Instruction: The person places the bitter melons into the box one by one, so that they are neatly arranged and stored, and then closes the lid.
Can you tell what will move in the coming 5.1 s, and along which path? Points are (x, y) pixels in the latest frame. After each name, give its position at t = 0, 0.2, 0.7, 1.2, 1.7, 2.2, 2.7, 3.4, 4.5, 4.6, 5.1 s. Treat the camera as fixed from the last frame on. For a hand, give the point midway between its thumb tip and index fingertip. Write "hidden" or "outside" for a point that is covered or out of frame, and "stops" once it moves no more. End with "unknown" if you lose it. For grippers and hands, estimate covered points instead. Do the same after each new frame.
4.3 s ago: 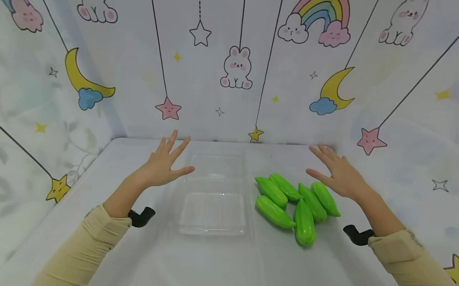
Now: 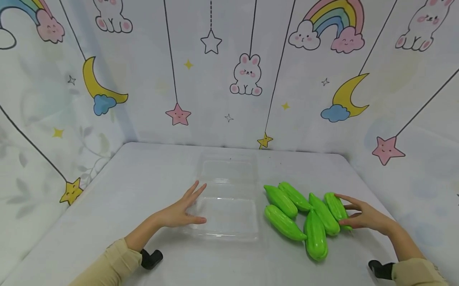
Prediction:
green bitter melon: (337, 210) (337, 209) (340, 207) (338, 200) (329, 196) (315, 193) (303, 190) (288, 193) (254, 197) (251, 199) (240, 203)
right hand: (341, 208) (341, 208) (344, 205) (342, 198) (332, 194) (318, 192) (307, 189) (290, 190) (255, 198) (252, 198) (240, 202)

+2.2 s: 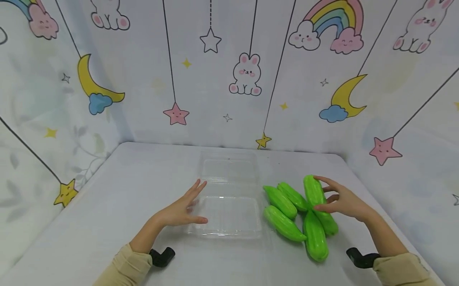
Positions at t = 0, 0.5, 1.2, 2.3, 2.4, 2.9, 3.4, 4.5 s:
green bitter melon: (315, 194) (304, 191) (288, 194) (254, 198) (252, 200) (241, 204) (230, 210) (214, 212)
right hand: (318, 192) (307, 189) (290, 191) (255, 199) (252, 199) (240, 203) (229, 210) (210, 211)

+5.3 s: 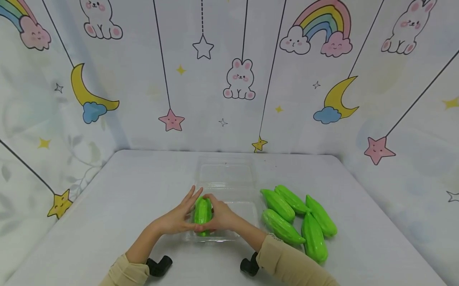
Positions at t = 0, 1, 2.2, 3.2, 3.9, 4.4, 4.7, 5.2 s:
right hand: (200, 214) (203, 210) (230, 200) (260, 192) (274, 191) (283, 194) (285, 193) (294, 192)

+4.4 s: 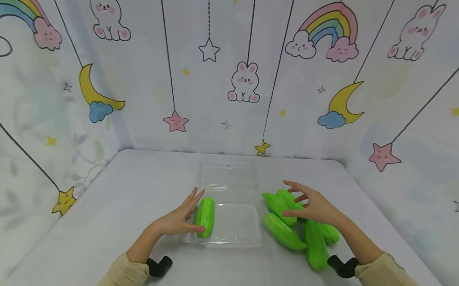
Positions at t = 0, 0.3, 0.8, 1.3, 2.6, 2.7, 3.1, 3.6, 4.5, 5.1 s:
right hand: (285, 198) (288, 197) (297, 196) (303, 197) (316, 202) (317, 203) (319, 205) (321, 210) (321, 217) (321, 219)

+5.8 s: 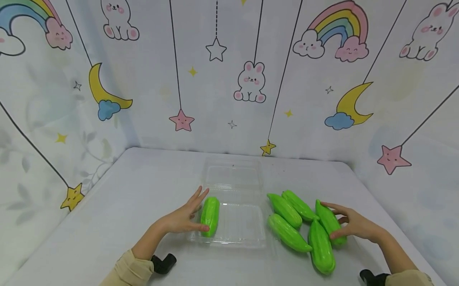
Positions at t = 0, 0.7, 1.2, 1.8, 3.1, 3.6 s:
green bitter melon: (331, 223) (332, 218) (331, 213) (326, 211) (312, 209) (306, 207)
right hand: (328, 219) (330, 213) (328, 208) (323, 207) (310, 205) (303, 203)

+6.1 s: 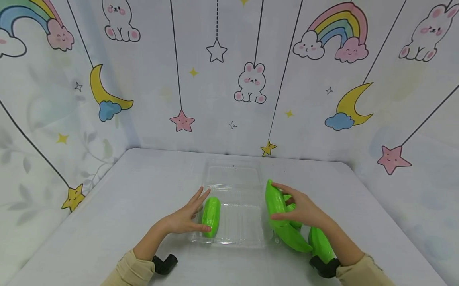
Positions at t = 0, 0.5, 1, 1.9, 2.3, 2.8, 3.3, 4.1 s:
green bitter melon: (276, 205) (270, 207) (263, 209) (253, 213) (249, 215) (244, 217) (240, 219) (230, 219)
right hand: (274, 201) (267, 202) (261, 205) (250, 209) (245, 211) (239, 213) (234, 217) (226, 217)

